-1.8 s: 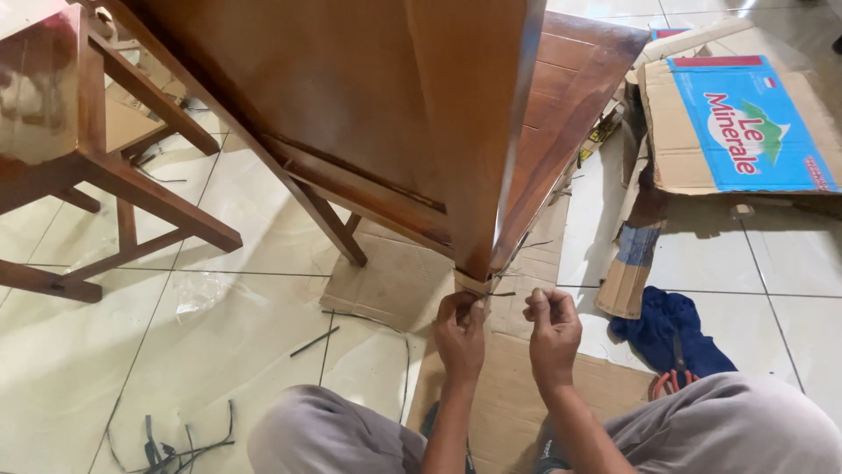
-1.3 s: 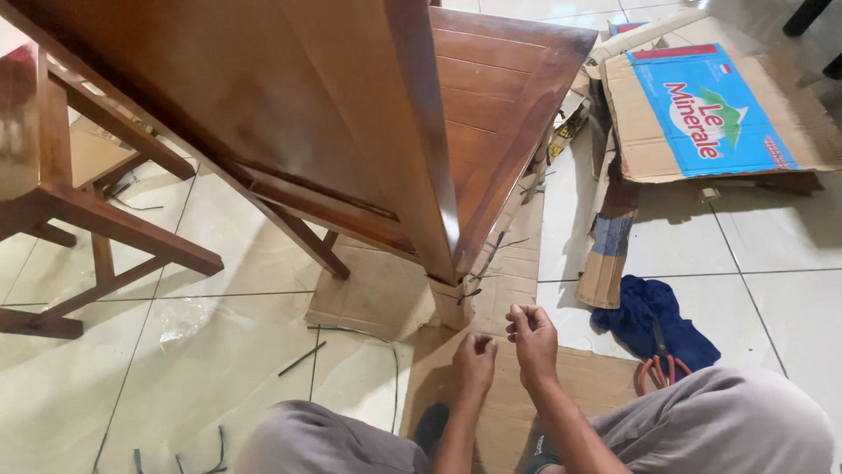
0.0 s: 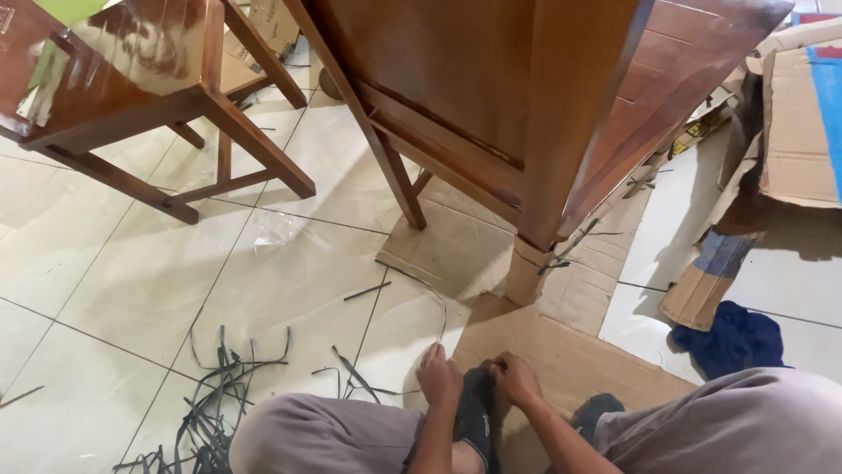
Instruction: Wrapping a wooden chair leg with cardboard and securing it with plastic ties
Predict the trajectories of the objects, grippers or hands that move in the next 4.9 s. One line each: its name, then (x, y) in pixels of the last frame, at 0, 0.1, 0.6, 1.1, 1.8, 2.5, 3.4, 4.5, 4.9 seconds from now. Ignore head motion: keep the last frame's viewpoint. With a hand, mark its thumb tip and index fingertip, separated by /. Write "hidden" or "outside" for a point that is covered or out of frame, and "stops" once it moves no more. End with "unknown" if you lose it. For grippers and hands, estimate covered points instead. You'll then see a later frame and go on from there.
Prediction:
long black plastic tie: (442, 327) (451, 322) (516, 342) (544, 310) (477, 325) (374, 372) (418, 426) (420, 374) (420, 374)
left hand: (450, 364)/(442, 345) (454, 352)/(453, 338) (514, 352)/(518, 341) (419, 308)/(426, 306) (470, 324)/(472, 318) (302, 346)/(299, 335) (406, 384)/(401, 388) (381, 368)/(366, 357) (328, 375)/(318, 350)
right hand: (496, 369)/(497, 367) (497, 364)/(499, 362) (547, 310)/(533, 308) (601, 311)/(590, 301) (500, 321)/(505, 304) (435, 382)/(439, 397) (442, 434)/(454, 433) (450, 410)/(437, 387) (453, 417)/(433, 388)

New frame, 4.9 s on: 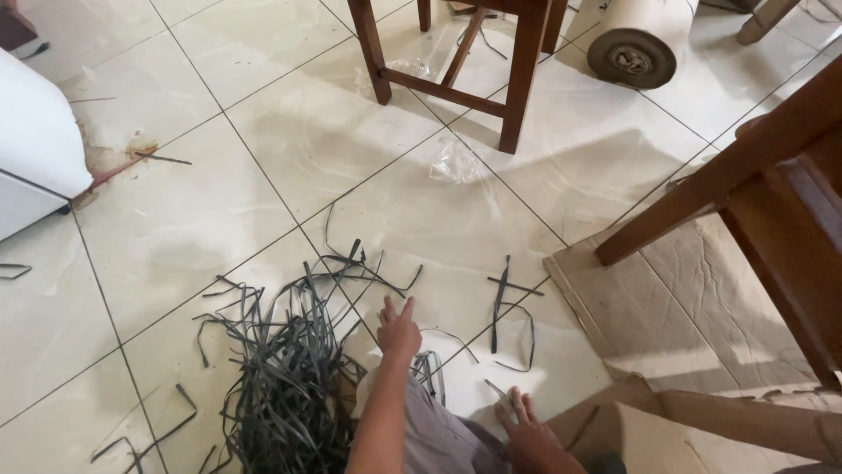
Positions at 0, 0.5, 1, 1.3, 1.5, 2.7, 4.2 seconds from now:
short black plastic tie: (499, 304) (499, 304) (499, 304) (509, 306) (493, 315) (516, 392) (689, 438)
left hand: (409, 327)/(410, 299) (411, 300)/(395, 282) (499, 358)/(500, 334) (491, 357)/(488, 334) (481, 349)/(482, 340) (505, 384)/(505, 381) (653, 420)/(640, 398)
right hand: (504, 445)/(496, 403) (507, 436)/(494, 404) (499, 443)/(494, 403) (487, 438)/(498, 402) (503, 420)/(502, 394) (514, 379)/(511, 383) (666, 443)/(656, 444)

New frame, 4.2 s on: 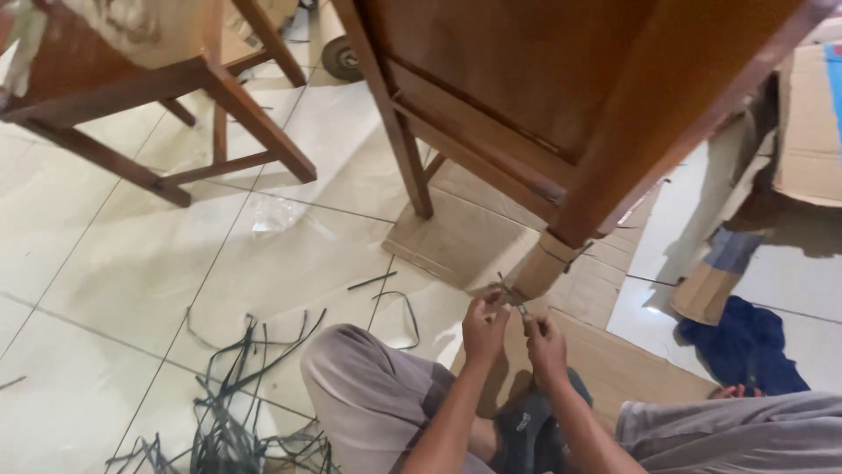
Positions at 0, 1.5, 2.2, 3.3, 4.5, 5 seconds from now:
short black plastic tie: (517, 305) (547, 286) (539, 287) stops
left hand: (508, 308)/(498, 297) (521, 264)/(529, 241) (518, 267)/(517, 265) (538, 290)/(532, 283) (534, 292)/(535, 295) (536, 294)/(532, 295)
right hand: (531, 317)/(528, 323) (535, 289)/(541, 276) (535, 290)/(542, 282) (542, 292)/(540, 294) (537, 289)/(541, 291) (533, 287)/(531, 295)

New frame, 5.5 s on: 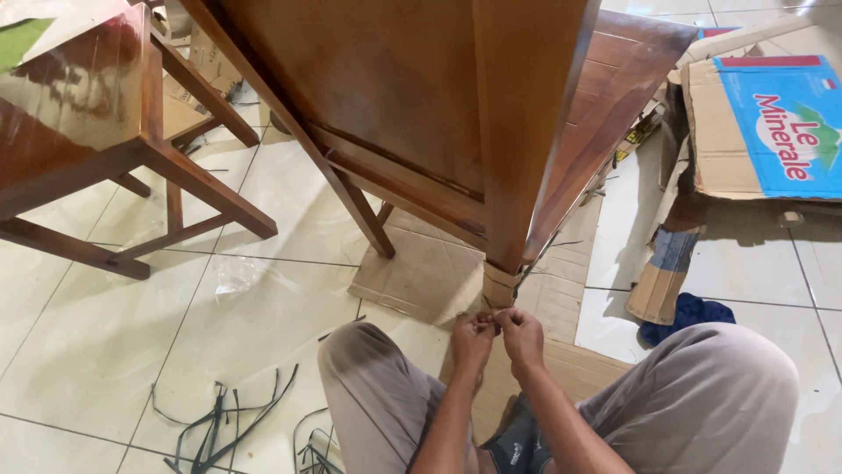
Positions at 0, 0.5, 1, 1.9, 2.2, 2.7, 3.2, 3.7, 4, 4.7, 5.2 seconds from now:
left hand: (497, 324)/(494, 321) (487, 321)/(480, 321) (489, 317)/(483, 308) (492, 315)/(488, 316) (493, 312)/(489, 311) (489, 309)/(495, 312) (497, 311)/(493, 306) (494, 312)/(491, 307) (495, 317)/(492, 306) (489, 311)/(484, 310) (496, 315)/(496, 307)

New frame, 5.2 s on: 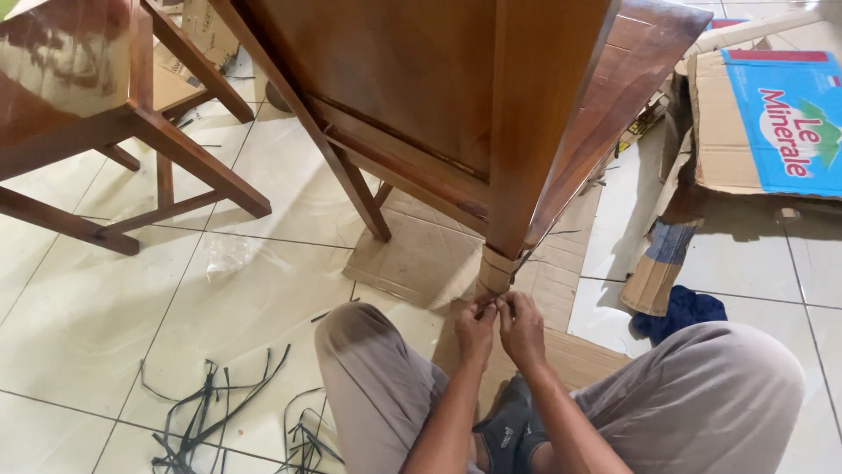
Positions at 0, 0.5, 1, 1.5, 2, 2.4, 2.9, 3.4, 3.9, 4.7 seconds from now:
right hand: (499, 303)/(501, 303) (503, 301)/(507, 302) (512, 296)/(508, 310) (519, 292)/(515, 304) (512, 299)/(512, 297) (514, 293)/(516, 295) (516, 290)/(518, 292) (515, 299)/(513, 304) (514, 299)/(513, 303) (506, 298)/(508, 293)

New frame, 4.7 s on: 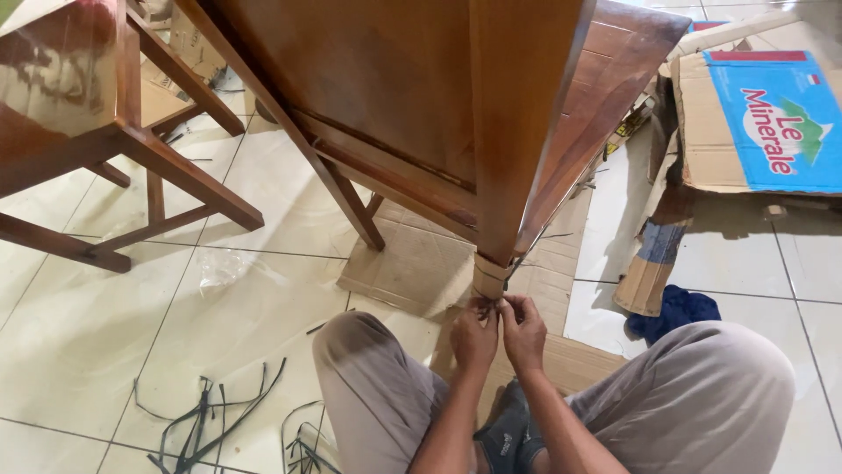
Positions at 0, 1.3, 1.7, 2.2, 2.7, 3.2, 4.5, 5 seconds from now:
long black plastic tie: hidden hidden hidden hidden (336, 395) hidden (364, 407) (366, 383)
short black plastic tie: (495, 305) (494, 303) (482, 294) stops
left hand: (494, 310)/(489, 308) (497, 304)/(485, 294) (464, 304)/(462, 297) (425, 329)/(425, 321) (368, 376)/(368, 371) (338, 395)/(336, 387) outside outside/(313, 467)
right hand: (502, 303)/(504, 299) (497, 304)/(508, 291) (477, 344)/(482, 332) (429, 377)/(431, 370) (385, 397)/(390, 388) (378, 406)/(376, 403) (386, 418)/(389, 402) (412, 411)/(406, 391)

